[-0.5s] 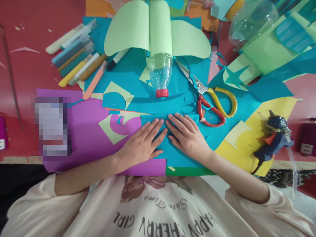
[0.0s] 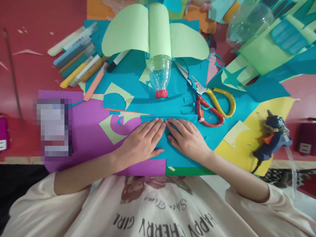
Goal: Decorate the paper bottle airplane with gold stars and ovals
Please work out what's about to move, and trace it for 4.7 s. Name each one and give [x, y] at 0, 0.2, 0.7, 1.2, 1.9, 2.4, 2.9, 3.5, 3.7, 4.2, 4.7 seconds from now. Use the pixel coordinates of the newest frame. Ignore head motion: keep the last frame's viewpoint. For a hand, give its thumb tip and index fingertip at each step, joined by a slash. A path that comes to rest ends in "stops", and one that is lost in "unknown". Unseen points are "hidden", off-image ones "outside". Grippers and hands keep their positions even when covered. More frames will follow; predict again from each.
teal paper sheet: [173, 137] [173, 137] [173, 136] [171, 136] [175, 139] [167, 74] [155, 57] [144, 41] [138, 42] [139, 41] [150, 46]
scissors with red and yellow handles: [205, 95] [205, 95] [205, 95] [205, 95] [205, 95] [205, 95] [206, 102] [242, 113] [274, 122] [228, 149] [206, 147]
left hand: [164, 147]/[164, 125] [165, 144]/[162, 124] [164, 140]/[162, 125] [150, 136]/[149, 121] [158, 128]/[153, 116] [127, 81]/[127, 87] [129, 87]/[135, 94] [147, 96]/[139, 94] [143, 95]/[138, 91] [137, 94]/[139, 88] [144, 99]/[145, 89]
right hand: [169, 134]/[166, 124] [168, 133]/[164, 124] [174, 129]/[172, 127] [186, 129]/[187, 125] [187, 119]/[182, 117] [209, 110]/[212, 97] [205, 109]/[205, 88] [242, 126]/[233, 106] [248, 139]/[248, 119] [225, 154]/[212, 145] [201, 152]/[194, 146]

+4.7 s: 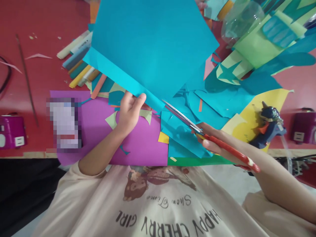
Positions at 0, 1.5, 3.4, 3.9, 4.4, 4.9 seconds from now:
teal paper sheet: [151, 46] [160, 53] [166, 58] stops
scissors with red and yellow handles: [202, 134] hidden [194, 134] [192, 132] stops
left hand: [147, 94]/[147, 86] [150, 98]/[151, 93] [154, 103]/[150, 98] [159, 106]/[155, 97] [160, 106]/[155, 96] [160, 106]/[157, 94]

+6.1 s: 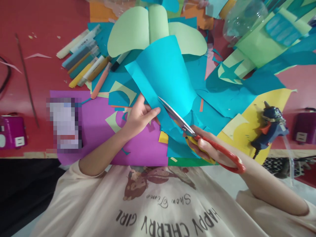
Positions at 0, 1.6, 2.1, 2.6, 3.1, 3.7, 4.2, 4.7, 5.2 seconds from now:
teal paper sheet: [165, 76] [171, 80] [182, 106] [188, 115] [188, 116] [188, 115] [188, 117] [191, 117] [193, 117]
scissors with red and yellow handles: [193, 135] hidden hidden [206, 137] [205, 136] [205, 136] [206, 138] [204, 138] [217, 137]
left hand: [163, 109]/[157, 93] [157, 107]/[154, 85] [158, 114]/[165, 97] [163, 121]/[171, 107] [162, 121]/[171, 108] [163, 121]/[170, 108] [162, 124]/[171, 109] [160, 127]/[174, 112] [158, 118]/[170, 107]

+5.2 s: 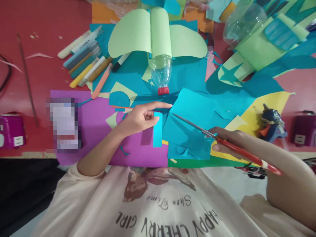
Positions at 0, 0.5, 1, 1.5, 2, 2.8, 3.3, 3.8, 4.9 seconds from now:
scissors with red and yellow handles: [217, 138] [237, 128] [215, 114] [209, 127] stops
bottle airplane with green paper wings: [161, 38] [161, 38] [157, 44] [158, 37] [188, 63] [173, 81] [172, 78] [171, 76] [171, 81]
short teal paper strip: [157, 130] [121, 90] [116, 76] [116, 76] [116, 76] [116, 76] [116, 76] [116, 76] hidden
left hand: [158, 119]/[171, 108] [122, 80]/[118, 69] [157, 102]/[163, 95] [143, 96]/[141, 97] [141, 98]/[133, 98] [154, 106]/[165, 95] [153, 101]/[160, 94] [152, 98]/[160, 91] [155, 102]/[155, 82]
right hand: [207, 145]/[207, 142] [226, 132]/[230, 128] [209, 123]/[215, 110] [211, 101]/[212, 96] unknown

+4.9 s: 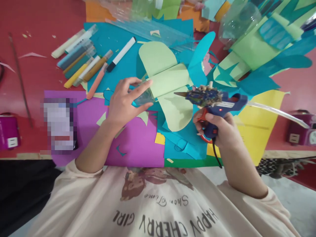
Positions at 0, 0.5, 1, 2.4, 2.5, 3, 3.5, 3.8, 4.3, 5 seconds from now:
dark blue hot glue gun: [217, 104] [197, 101] [197, 100] [220, 96] [221, 96] [215, 97] [220, 97] [231, 101] [276, 124] [278, 125]
left hand: [151, 102]/[151, 82] [152, 103]/[152, 84] [151, 104]/[152, 84] [150, 103]/[152, 84] [150, 103]/[152, 83] [150, 104]/[151, 83] [151, 103]/[152, 85] [151, 102]/[151, 84] [147, 99]/[148, 78] [98, 87]/[102, 86]
right hand: [203, 114]/[199, 120] [184, 114]/[186, 120] [184, 113]/[186, 122] [201, 109]/[201, 120] [201, 109]/[202, 120] [196, 111]/[199, 123] [200, 110]/[199, 114] [209, 111]/[207, 116] [260, 131]/[257, 128] [238, 121]/[238, 122]

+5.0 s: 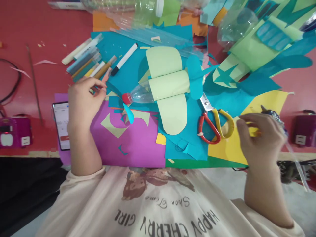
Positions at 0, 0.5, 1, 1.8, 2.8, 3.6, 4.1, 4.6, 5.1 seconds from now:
bottle airplane with green paper wings: [166, 86] [164, 81] [160, 85] [164, 78] [167, 80] stops
short teal paper strip: [114, 88] [114, 86] [114, 84] [78, 86] [170, 78] [169, 81] stops
left hand: [103, 90]/[106, 88] [123, 93]/[126, 79] [115, 105]/[117, 101] [80, 86]/[61, 88] [156, 71]/[152, 78] [154, 78]/[147, 83] [154, 80]/[146, 84] [154, 81]/[146, 84] [156, 84]/[148, 81]
right hand: [239, 122]/[239, 122] [192, 100]/[196, 62] [190, 92]/[188, 74] [197, 85]/[200, 64] [190, 75]/[197, 83] [187, 76]/[197, 82] [183, 77]/[189, 86] unknown

